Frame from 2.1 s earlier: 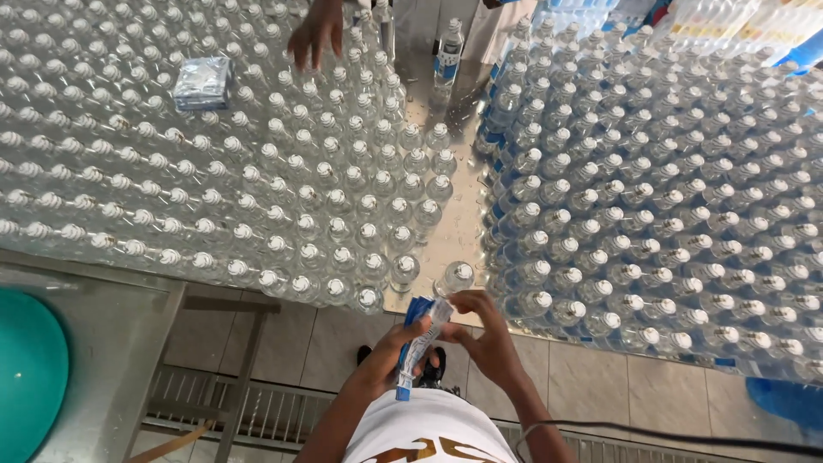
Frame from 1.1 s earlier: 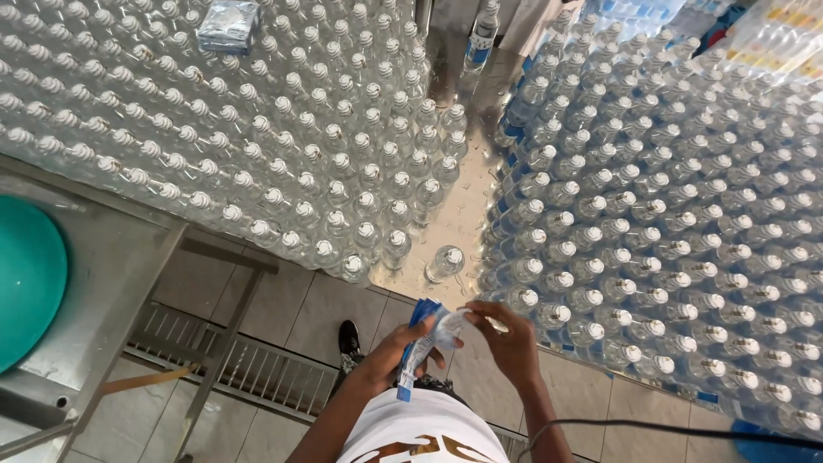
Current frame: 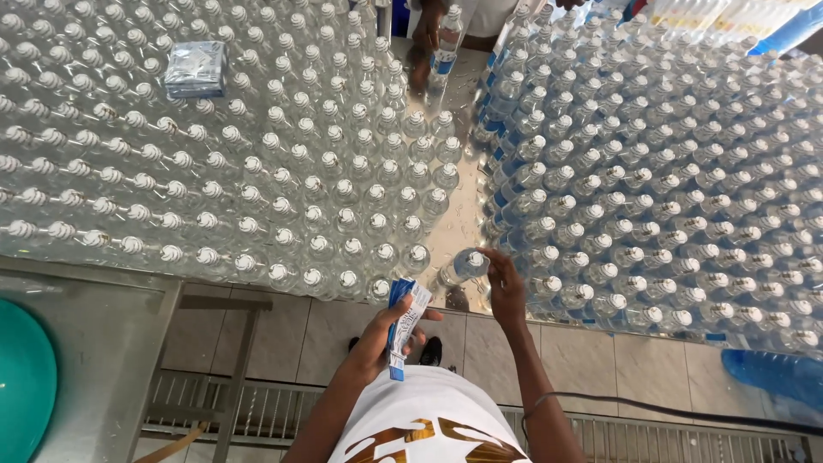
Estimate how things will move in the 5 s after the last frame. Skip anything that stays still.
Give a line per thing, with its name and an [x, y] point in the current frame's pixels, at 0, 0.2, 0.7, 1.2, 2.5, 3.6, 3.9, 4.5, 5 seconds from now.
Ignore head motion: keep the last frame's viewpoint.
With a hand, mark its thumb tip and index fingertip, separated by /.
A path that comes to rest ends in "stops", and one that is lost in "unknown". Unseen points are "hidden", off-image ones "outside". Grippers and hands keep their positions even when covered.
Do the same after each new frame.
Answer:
stack of blue and white sleeve labels: [404, 327] [403, 318] [405, 315] [410, 310] [383, 314] [406, 316] [418, 311] [435, 302] [438, 311]
clear water bottle with white cap: [464, 266] [464, 266] [461, 268] [458, 267] [498, 144] hidden hidden hidden hidden
clear water bottle with white cap: [445, 177] [445, 177] [445, 177] [445, 177] [445, 177] [469, 231] [474, 242] stops
left hand: [410, 297]/[427, 296] [408, 288]/[428, 294] [410, 284]/[429, 289] [417, 281]/[434, 288] [384, 286]/[406, 285] [410, 288]/[432, 292] [423, 279]/[447, 287] [443, 265]/[470, 283] [452, 283]/[467, 304]
right hand: [490, 266]/[484, 252] [465, 282]/[490, 244] [444, 281]/[476, 253] [444, 278]/[465, 263] [499, 146]/[500, 115] [478, 232]/[473, 214] [471, 255]/[491, 229] [463, 297]/[465, 280] [464, 292]/[469, 269]

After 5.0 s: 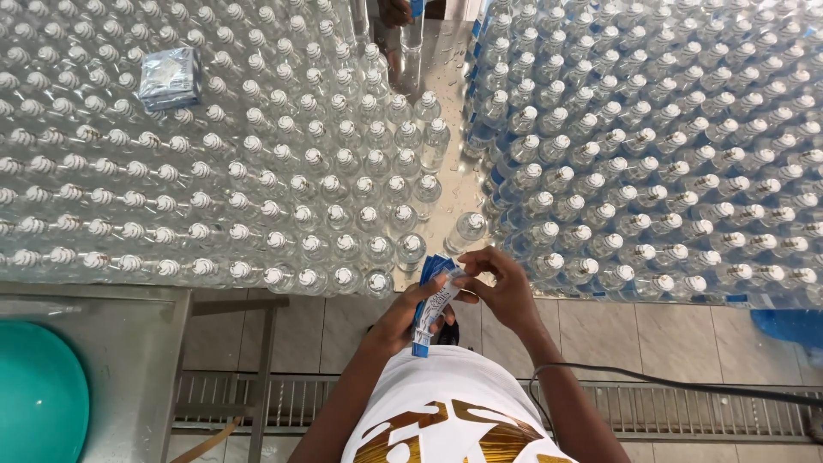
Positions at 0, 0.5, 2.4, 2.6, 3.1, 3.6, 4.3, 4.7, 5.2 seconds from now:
stack of blue and white sleeve labels: [432, 302] [421, 305] hidden [313, 393] [361, 337] [372, 322] [352, 353] [353, 358] [413, 309]
clear water bottle with white cap: [467, 230] [467, 230] [471, 234] [468, 238] [467, 236] [466, 234] [485, 156] hidden hidden
clear water bottle with white cap: [426, 192] [426, 192] [426, 192] [426, 192] [426, 192] [426, 192] [426, 192] [425, 195] [461, 239]
blue and white sleeve label: [441, 293] [445, 287] [471, 234] [466, 241] [462, 242] [461, 239] hidden hidden hidden
left hand: [443, 273]/[462, 292] [431, 270]/[458, 280] [333, 393]/[337, 398] [328, 360]/[325, 371] [366, 317]/[401, 309] [379, 302]/[413, 290] [350, 327]/[389, 311] [347, 327]/[388, 308] [411, 272]/[449, 272]
right hand: [457, 281]/[461, 256] [476, 269]/[475, 255] [464, 249]/[493, 208] [465, 251]/[488, 213] [457, 252]/[472, 229] [455, 249]/[479, 219] [492, 153]/[488, 122] [419, 216]/[426, 171] [451, 257]/[470, 215]

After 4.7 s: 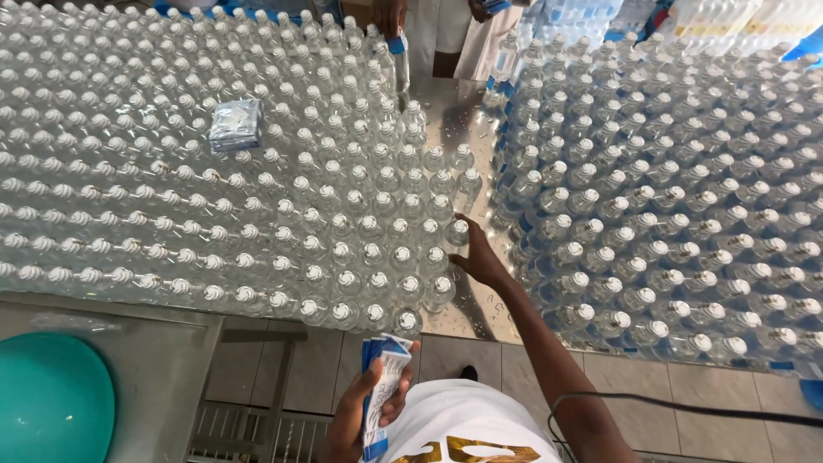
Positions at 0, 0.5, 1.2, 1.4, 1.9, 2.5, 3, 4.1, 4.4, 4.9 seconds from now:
stack of blue and white sleeve labels: [382, 392] [442, 347] [470, 348] [467, 350] [457, 353] [446, 345] [449, 344] [434, 342] [433, 343] [407, 357]
clear water bottle with white cap: [455, 238] [488, 282] [491, 283] [491, 283] [491, 283] [491, 283] [487, 282] [487, 281] [497, 247] hidden
blue and white sleeve label: hidden hidden [475, 346] [474, 345] [492, 326] [492, 281] [484, 284] [482, 288] [493, 254] hidden
left hand: [379, 360]/[417, 345] [443, 310]/[479, 313] [482, 318]/[495, 343] [476, 316]/[496, 340] [462, 315]/[493, 332] [444, 309]/[473, 315] [450, 312]/[479, 316] [431, 305]/[456, 314] [428, 306]/[457, 312] [399, 324]/[430, 321]
right hand: [448, 258]/[457, 215] [478, 299]/[498, 260] [490, 333]/[489, 308] [490, 328]/[494, 300] [513, 314]/[507, 301] [511, 284]/[506, 268] [478, 297]/[502, 260] [475, 295]/[488, 260] [491, 253]/[504, 223] [455, 201]/[483, 166]

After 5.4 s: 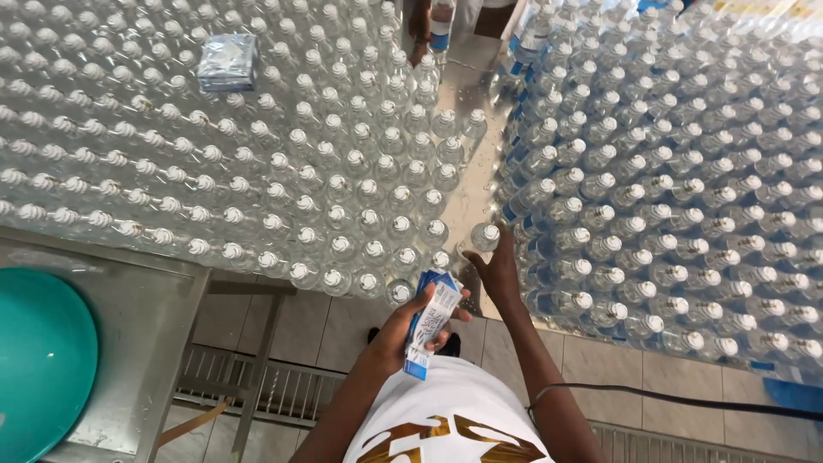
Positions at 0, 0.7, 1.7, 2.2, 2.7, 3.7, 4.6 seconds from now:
stack of blue and white sleeve labels: [431, 322] [455, 331] [421, 332] [423, 330] [417, 326] [414, 325] [385, 335]
clear water bottle with white cap: [482, 240] [481, 245] [481, 245] [478, 245] [478, 243] [519, 228] hidden
blue and white sleeve label: hidden [463, 325] [486, 243] [476, 247] [472, 249] [513, 233] hidden
left hand: [432, 284]/[466, 296] [470, 294]/[491, 318] [421, 298]/[447, 302] [425, 296]/[450, 302] [419, 292]/[442, 297] [414, 292]/[438, 298] [379, 302]/[411, 297]
right hand: [464, 248]/[500, 220] [482, 311]/[489, 278] [507, 254]/[502, 227] [469, 257]/[499, 221] [459, 265]/[483, 237] [515, 232]/[541, 202] [463, 152]/[484, 120]

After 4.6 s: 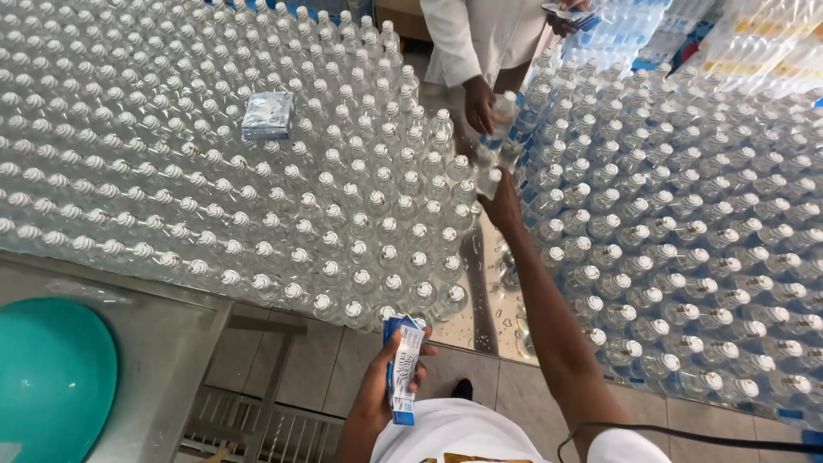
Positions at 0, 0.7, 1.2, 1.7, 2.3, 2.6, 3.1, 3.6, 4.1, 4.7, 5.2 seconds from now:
stack of blue and white sleeve labels: [404, 368] [460, 352] [467, 359] [459, 359] [446, 355] [448, 356] [443, 359] [443, 360] [445, 359] [422, 357] [393, 362]
clear water bottle with white cap: [489, 184] [497, 289] [497, 289] [497, 289] [497, 289] [495, 289] [492, 291] [495, 287] [538, 290] hidden hidden
blue and white sleeve label: hidden hidden [474, 355] [473, 343] [499, 287] [494, 289] [487, 297] [490, 292] hidden hidden hidden
left hand: [398, 334]/[428, 331] [463, 313]/[496, 330] [478, 324]/[494, 356] [470, 317]/[498, 347] [450, 320]/[475, 328] [451, 321]/[476, 329] [445, 323]/[470, 331] [447, 324]/[471, 333] [449, 326]/[476, 332] [424, 325]/[453, 330] [396, 328]/[427, 333]
right hand: [476, 195]/[495, 167] [501, 306]/[522, 280] [488, 347]/[489, 319] [501, 328]/[501, 312] [516, 287]/[514, 272] [489, 304]/[520, 269] [475, 304]/[495, 287] [478, 301]/[521, 269] [528, 294]/[555, 270] [469, 335]/[505, 313] [439, 334]/[470, 299]

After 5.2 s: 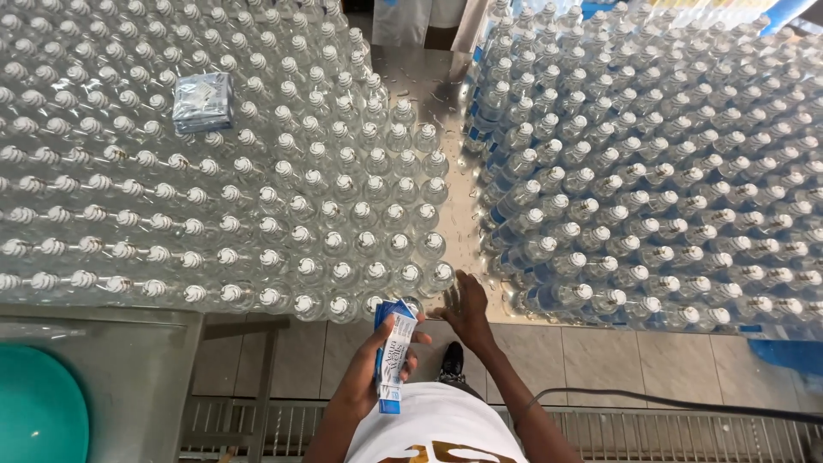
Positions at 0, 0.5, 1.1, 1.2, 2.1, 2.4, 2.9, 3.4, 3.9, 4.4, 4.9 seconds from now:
stack of blue and white sleeve labels: [393, 354] [415, 352] [487, 346] [503, 350] [458, 373] [426, 370] [425, 360] [428, 353] [422, 350] [418, 350] [441, 318]
clear water bottle with white cap: [438, 279] [460, 280] stops
blue and white sleeve label: hidden hidden [493, 349] [510, 352] [471, 361] [459, 328] [481, 291] [494, 281] [478, 246] [471, 250] [491, 288]
left hand: [392, 318]/[423, 317] [415, 325]/[445, 337] [496, 320]/[517, 338] [512, 326]/[530, 353] [463, 335]/[489, 342] [434, 334]/[454, 334] [426, 326]/[452, 323] [428, 320]/[451, 316] [419, 319]/[442, 313] [415, 320]/[438, 310] [433, 284]/[461, 283]
right hand: [431, 311]/[457, 272] [441, 291]/[479, 264] [502, 336]/[500, 316] [518, 341]/[519, 322] [492, 340]/[487, 326] [495, 307]/[491, 294] [489, 295]/[494, 270] [512, 275]/[510, 261] [489, 250]/[494, 235] [487, 259]/[489, 243] [494, 274]/[493, 263]

